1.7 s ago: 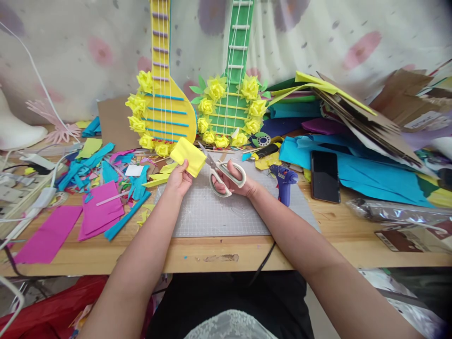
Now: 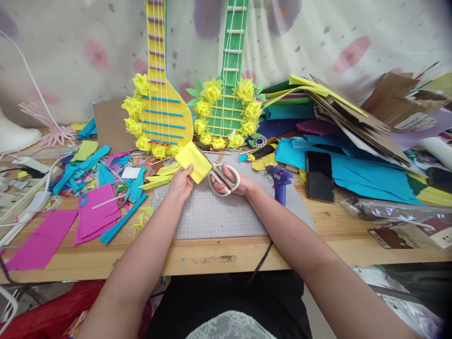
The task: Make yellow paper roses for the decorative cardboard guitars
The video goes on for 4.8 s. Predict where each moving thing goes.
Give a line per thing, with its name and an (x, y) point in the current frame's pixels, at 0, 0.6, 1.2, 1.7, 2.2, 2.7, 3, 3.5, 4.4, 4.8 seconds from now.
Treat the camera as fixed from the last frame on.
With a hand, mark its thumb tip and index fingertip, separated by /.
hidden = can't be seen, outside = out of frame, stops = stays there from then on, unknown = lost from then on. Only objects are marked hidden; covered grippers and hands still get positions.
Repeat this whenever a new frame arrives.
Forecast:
white-handled scissors: (217, 173) (216, 171) (217, 170) (232, 155) (228, 161) (244, 154) (239, 155) (222, 165) (219, 177) (219, 177)
folded stack of yellow paper: (194, 162) (196, 162) (199, 164) (204, 179) (210, 182) (215, 159) (210, 157) (172, 156) (176, 160) (175, 160)
left hand: (193, 165)/(193, 158) (197, 165)/(196, 159) (201, 167)/(201, 164) (203, 179)/(205, 173) (206, 177)/(210, 172) (209, 161)/(212, 158) (208, 161)/(206, 157) (171, 162)/(170, 159) stops
right hand: (223, 162)/(214, 181) (223, 160)/(212, 180) (222, 162)/(215, 178) (222, 161)/(224, 163) (219, 174)/(220, 165) (225, 158)/(232, 157) (222, 160)/(231, 158) (228, 161)/(216, 177) (226, 167)/(216, 190) (225, 167)/(214, 189)

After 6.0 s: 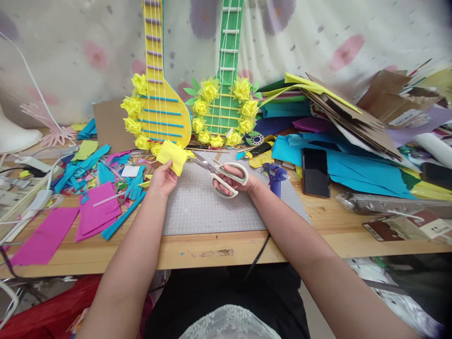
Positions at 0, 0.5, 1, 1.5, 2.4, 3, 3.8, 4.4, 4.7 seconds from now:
folded stack of yellow paper: (172, 157) (172, 157) (172, 157) (174, 156) (183, 156) (180, 157) (190, 160) (192, 161) (193, 162)
left hand: (171, 161)/(169, 154) (171, 161)/(169, 154) (171, 162)/(170, 155) (173, 160)/(173, 153) (182, 162)/(183, 155) (181, 162)/(181, 157) (191, 164)/(191, 161) (193, 166)/(193, 162) (196, 166)/(195, 163)

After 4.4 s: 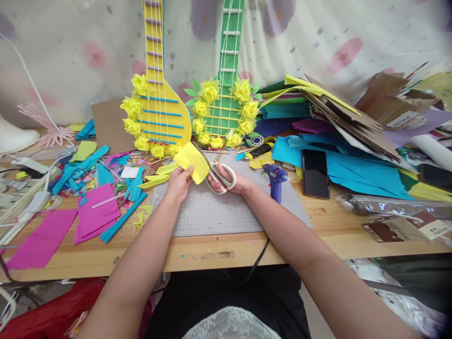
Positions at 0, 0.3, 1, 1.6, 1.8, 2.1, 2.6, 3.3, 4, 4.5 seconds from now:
white-handled scissors: (215, 170) (215, 171) (222, 160) (215, 178) stops
folded stack of yellow paper: (192, 162) (193, 163) (191, 161) (167, 158) stops
left hand: (193, 167)/(193, 163) (196, 167)/(195, 164) (190, 166)/(189, 162) (166, 163)/(166, 154) stops
right hand: (218, 163)/(210, 179) (217, 162)/(211, 179) (226, 153)/(217, 170) (223, 172)/(214, 194) (223, 172)/(214, 193) (223, 172)/(214, 192) (222, 171)/(213, 192) (222, 171)/(214, 193) stops

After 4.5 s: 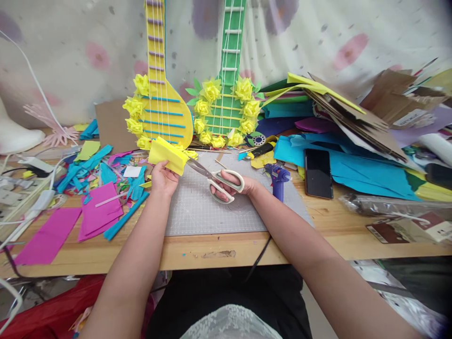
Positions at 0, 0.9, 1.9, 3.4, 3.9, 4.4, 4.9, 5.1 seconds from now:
white-handled scissors: (215, 179) (212, 178) (212, 177) (217, 166) (218, 166) (218, 168) (201, 173) (188, 176)
folded stack of yellow paper: (168, 155) (180, 157) (184, 158) (196, 162) (178, 157) (172, 157) (140, 151) (108, 160)
left hand: (167, 162)/(167, 153) (180, 163)/(181, 154) (185, 163)/(185, 156) (197, 166)/(196, 162) (177, 162)/(175, 153) (170, 161)/(168, 155) (139, 157)/(139, 149) (118, 160)/(110, 153)
right hand: (223, 171)/(215, 196) (223, 164)/(207, 191) (222, 167)/(210, 188) (221, 156)/(210, 175) (218, 172)/(223, 172) (224, 176)/(228, 171) (210, 179)/(211, 171) (199, 182)/(199, 174)

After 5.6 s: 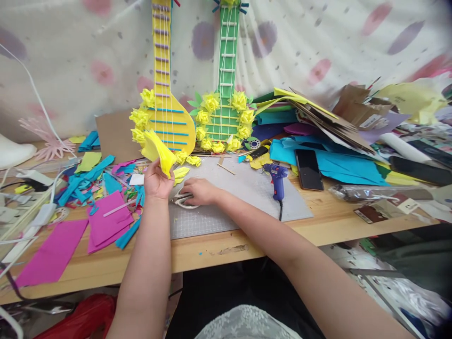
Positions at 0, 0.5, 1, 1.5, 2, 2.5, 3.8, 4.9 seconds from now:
folded stack of yellow paper: (158, 153) (189, 158) (216, 174) (221, 161) (220, 163) stops
left hand: (156, 158)/(158, 149) (189, 163)/(189, 157) (211, 179)/(207, 166) (209, 169)/(211, 156) (214, 169)/(219, 163) (213, 174)/(215, 169) (207, 172)/(212, 166) (202, 179)/(203, 154)
right hand: (185, 203)/(181, 196) (208, 172)/(200, 166) (220, 171)/(222, 161) (227, 162)/(230, 152) (229, 164)/(226, 162) (228, 163)/(226, 163) (230, 168)/(228, 169) (231, 172)/(227, 173)

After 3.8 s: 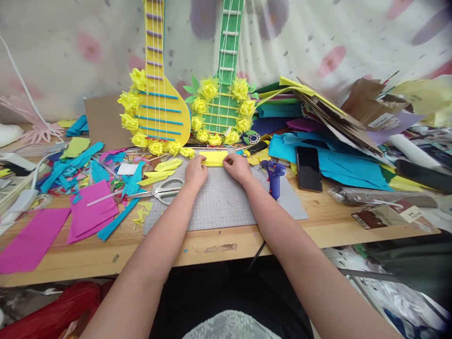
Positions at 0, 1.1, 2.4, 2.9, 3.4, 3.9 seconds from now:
single small yellow paper sheet: hidden (221, 160) (212, 178) stops
left hand: (201, 165)/(207, 159) (194, 172)/(195, 145) (204, 175)/(198, 164) (201, 177)/(197, 167) (202, 179)/(201, 179) (210, 181)/(201, 177)
right hand: (225, 162)/(224, 164) (225, 167)/(221, 168) (226, 175)/(224, 167) (223, 172)/(225, 169) (223, 173)/(223, 173) (219, 178)/(223, 172)

